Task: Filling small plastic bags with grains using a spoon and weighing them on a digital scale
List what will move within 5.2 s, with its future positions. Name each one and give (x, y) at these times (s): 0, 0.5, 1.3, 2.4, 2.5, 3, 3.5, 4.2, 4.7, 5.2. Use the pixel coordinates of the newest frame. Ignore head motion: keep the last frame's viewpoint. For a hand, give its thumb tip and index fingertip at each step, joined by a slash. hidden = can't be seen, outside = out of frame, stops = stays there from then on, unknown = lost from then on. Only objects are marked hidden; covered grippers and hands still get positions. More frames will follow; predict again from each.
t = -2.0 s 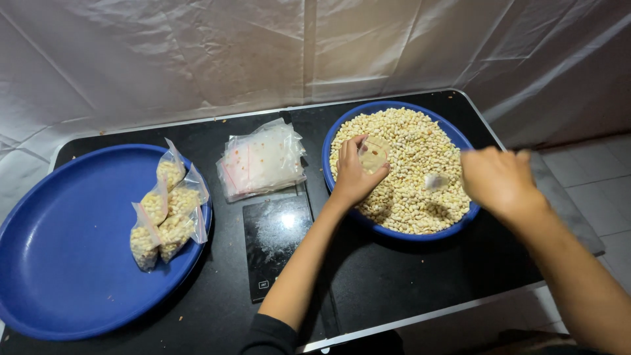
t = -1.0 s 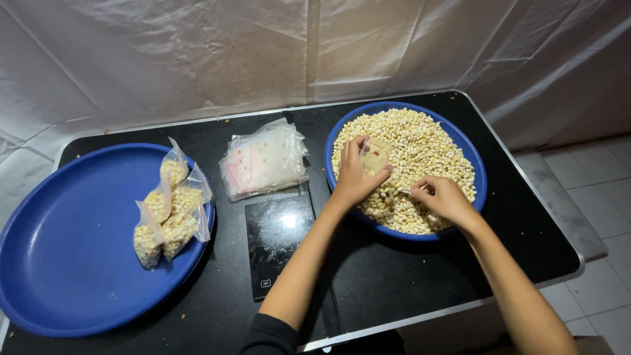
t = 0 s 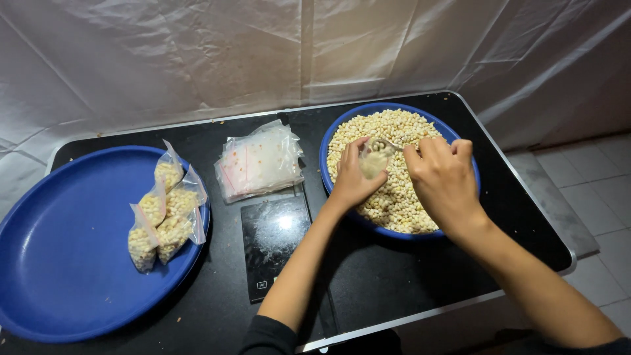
small clear zip bag of grains: (373, 161) (367, 158) (368, 161) (369, 161) (370, 162) (363, 170) (362, 158) (280, 209) (275, 224) (275, 220)
metal spoon: (393, 146) (419, 186) (424, 164) (418, 188) (410, 188) (419, 181) (418, 192) (413, 202) stops
left hand: (386, 175)/(368, 138) (377, 171)/(360, 137) (378, 173)/(361, 138) (382, 174)/(364, 138) (383, 177)/(365, 139) (356, 147)/(366, 141) (347, 138)/(351, 133) (259, 190)/(264, 185) (251, 216)/(257, 210) (252, 218)/(252, 203)
right hand: (418, 160)/(414, 159) (422, 187)/(425, 187) (430, 163)/(429, 158) (420, 188)/(425, 187) (410, 187)/(413, 185) (427, 180)/(429, 177) (424, 179)/(426, 178) (299, 206)/(298, 194) (294, 217)/(291, 211) (292, 215)/(291, 201)

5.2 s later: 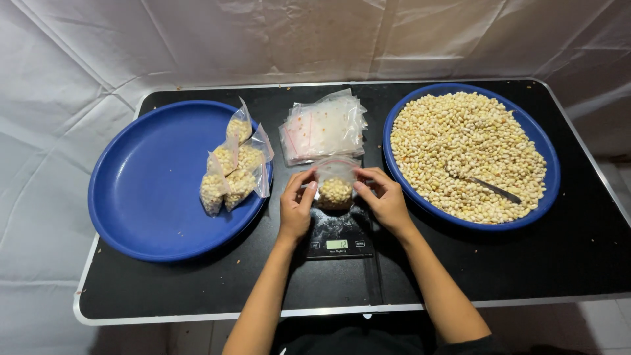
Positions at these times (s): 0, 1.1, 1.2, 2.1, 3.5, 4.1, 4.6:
small clear zip bag of grains: (335, 186) (337, 193) (337, 194) (412, 156) (438, 153) stops
metal spoon: (486, 185) (486, 185) (486, 185) (486, 185) (496, 176) (497, 171) (493, 132)
left hand: (314, 182)/(315, 167) (324, 189)/(323, 174) (324, 188)/(323, 174) (393, 144)/(398, 141) (419, 137)/(423, 133) (421, 139)/(427, 137) (426, 142)/(431, 137)
right hand: (353, 184)/(353, 171) (354, 191)/(351, 180) (353, 191)/(351, 180) (432, 156)/(431, 157) (504, 181)/(504, 178) (510, 181)/(506, 177) (513, 146)/(510, 137)

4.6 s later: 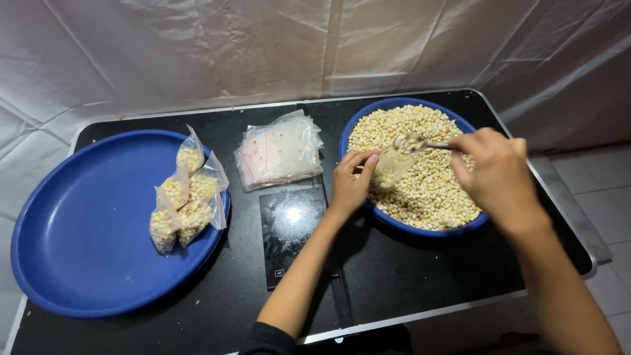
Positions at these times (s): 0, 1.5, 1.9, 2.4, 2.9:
small clear zip bag of grains: (390, 168) (392, 167) (390, 165) (330, 190) (296, 216)
metal spoon: (434, 146) (435, 145) (445, 181) (433, 200) (433, 200)
left hand: (376, 158)/(380, 152) (375, 157)/(381, 152) (373, 155)/(378, 152) (312, 178)/(317, 173) (273, 213)/(280, 207)
right hand: (453, 157)/(450, 148) (450, 155)/(445, 145) (461, 189)/(460, 181) (356, 187)/(355, 178) (322, 210)/(315, 204)

